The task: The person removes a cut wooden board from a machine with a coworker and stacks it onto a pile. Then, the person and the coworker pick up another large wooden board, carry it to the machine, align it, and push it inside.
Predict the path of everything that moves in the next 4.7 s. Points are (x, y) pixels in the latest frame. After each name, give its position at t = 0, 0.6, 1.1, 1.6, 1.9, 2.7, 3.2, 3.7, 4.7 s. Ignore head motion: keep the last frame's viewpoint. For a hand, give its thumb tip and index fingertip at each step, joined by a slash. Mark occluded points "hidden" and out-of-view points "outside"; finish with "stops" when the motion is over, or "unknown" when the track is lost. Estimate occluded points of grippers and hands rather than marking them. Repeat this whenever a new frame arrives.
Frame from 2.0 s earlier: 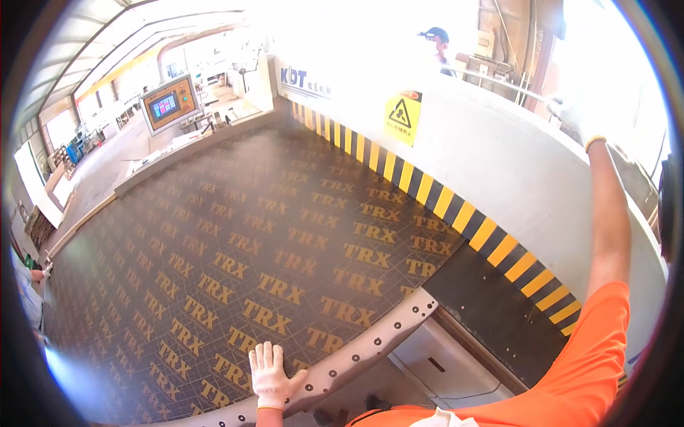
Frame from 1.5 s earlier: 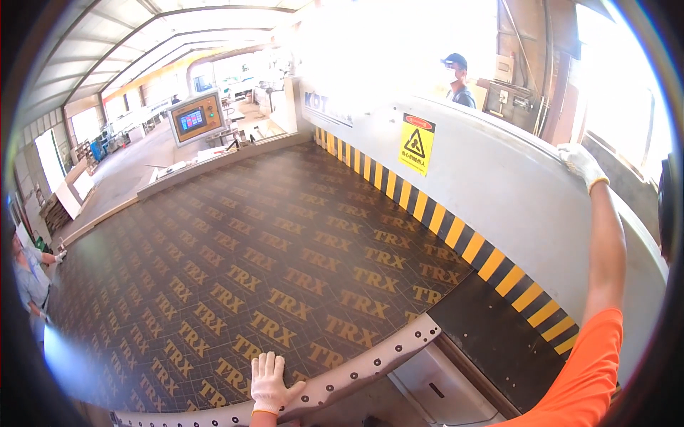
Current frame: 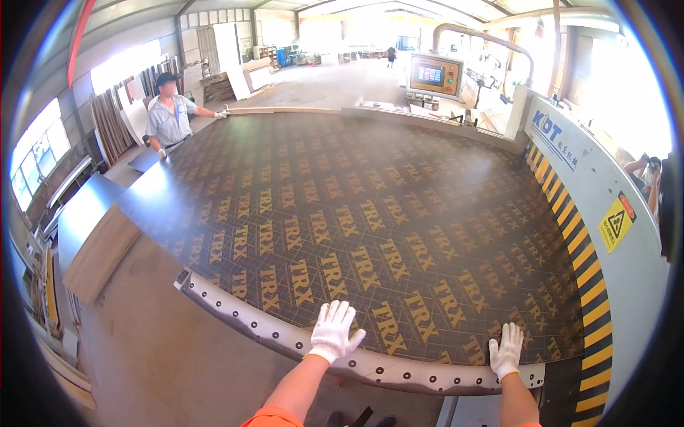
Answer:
large dark plywood board with TRX print: (342, 208) (333, 206) (330, 207) (332, 206) (332, 206) (331, 206) (362, 211) (418, 226) (361, 228)
left hand: (362, 331)/(351, 308) (363, 330)/(353, 308) (362, 330)/(353, 308) (362, 329)/(353, 308) (361, 330)/(352, 308) (360, 329)/(352, 308) (357, 329)/(350, 309) (361, 322)/(349, 297) (384, 320)/(370, 296)

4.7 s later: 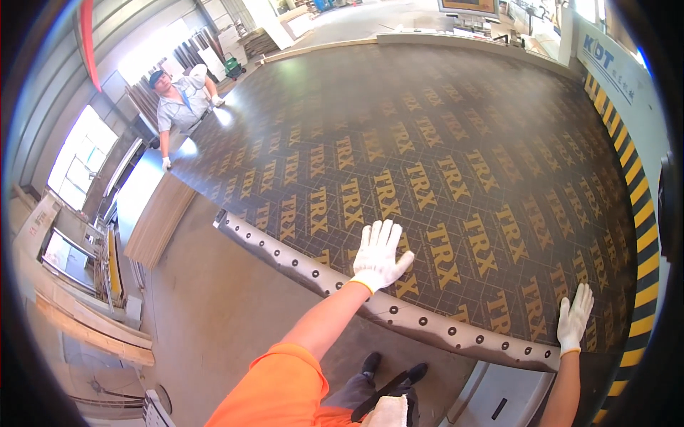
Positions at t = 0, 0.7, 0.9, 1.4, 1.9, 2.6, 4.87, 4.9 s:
large dark plywood board with TRX print: (385, 149) (502, 184) (515, 191) (479, 220) (470, 233) (376, 120) outside outside
left hand: (409, 254)/(396, 225) (328, 288)/(317, 268) (299, 277)/(276, 274) (319, 254)/(334, 264) (329, 262)/(335, 277) (264, 237)/(272, 255) (177, 398)/(192, 398) (175, 409)/(192, 408)
right hand: (569, 302)/(585, 286) (524, 378)/(552, 367) (550, 395)/(571, 401) (473, 368)/(473, 363) (416, 388)/(421, 381) (287, 362)/(289, 354) outside outside

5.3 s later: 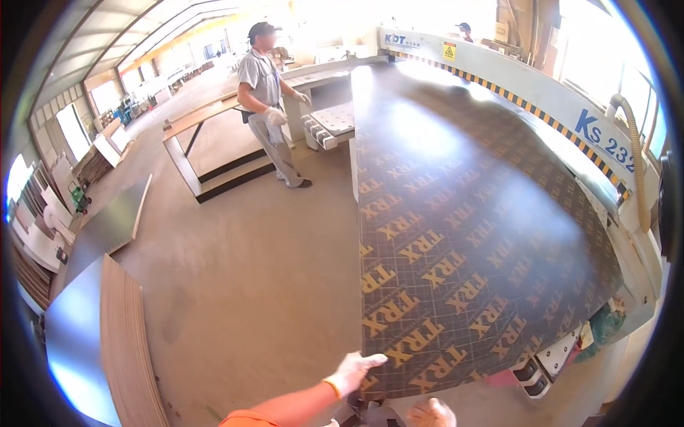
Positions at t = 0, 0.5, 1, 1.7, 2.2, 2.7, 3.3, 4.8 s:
large dark plywood board with TRX print: (460, 192) (410, 168) (390, 183) (397, 169) (364, 141) (348, 119) (347, 95) (395, 82)
left hand: (384, 354)/(385, 356) (262, 272)/(262, 270) (343, 291)/(350, 290) (358, 269)/(361, 270) (385, 270)/(386, 276) (296, 217)/(294, 225) (383, 139)/(370, 131) (457, 110)/(445, 103)
right hand: (437, 398)/(428, 398) (448, 348)/(434, 343) (375, 315)/(376, 309) (500, 357)/(493, 361) (401, 279)/(396, 281) (452, 253)/(446, 252) (460, 136)/(461, 135) (467, 104)/(464, 101)

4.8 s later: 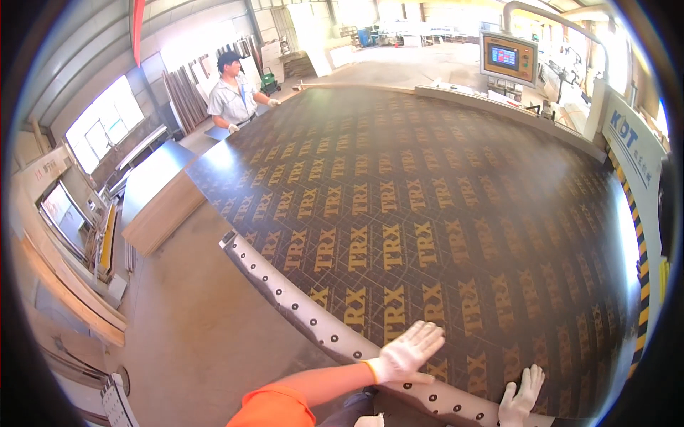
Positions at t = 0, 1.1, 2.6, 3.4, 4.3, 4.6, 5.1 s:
large dark plywood board with TRX print: (390, 187) (525, 249) (558, 273) (531, 241) (482, 216) stops
long thin white rod: hidden hidden hidden hidden (604, 186) (597, 183) (632, 158)
left hand: (430, 376)/(439, 337) (412, 373)/(427, 339) (510, 408)/(527, 377) (518, 408)/(531, 375) stops
right hand: (515, 386)/(528, 372) (546, 397)/(561, 384) (575, 392)/(585, 382) unknown

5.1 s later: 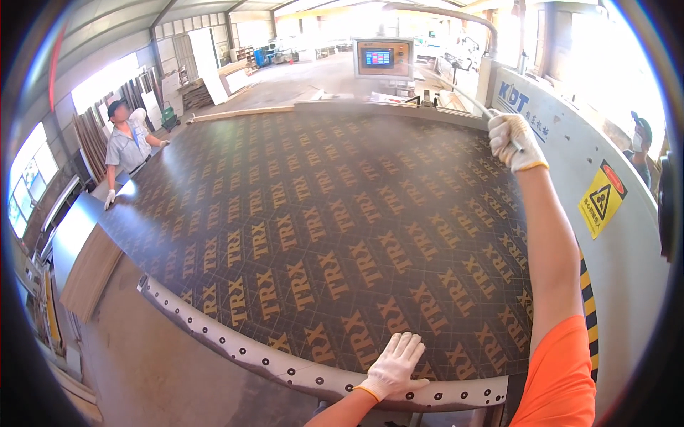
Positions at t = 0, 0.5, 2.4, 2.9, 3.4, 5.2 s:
large dark plywood board with TRX print: (310, 203) (307, 205) (257, 216) (261, 215) (323, 204) (330, 202)
long thin white rod: (470, 99) (437, 135) hidden hidden hidden hidden
left hand: (426, 378)/(421, 345) (424, 377)/(421, 343) (353, 343)/(342, 317) (348, 343)/(336, 318) (337, 348)/(327, 326) (342, 348)/(333, 325)
right hand: (496, 115)/(496, 115) (452, 155)/(442, 152) unknown

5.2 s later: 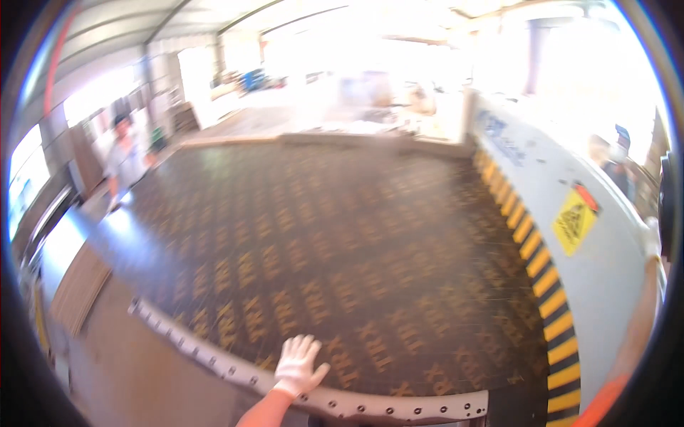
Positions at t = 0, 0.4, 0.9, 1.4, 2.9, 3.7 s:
large dark plywood board with TRX print: (315, 235) (326, 233) (256, 246) (240, 245) (329, 248) (352, 256)
left hand: (328, 367)/(320, 346) (330, 365)/(322, 344) (332, 363)/(321, 342) outside/(280, 415) outside outside

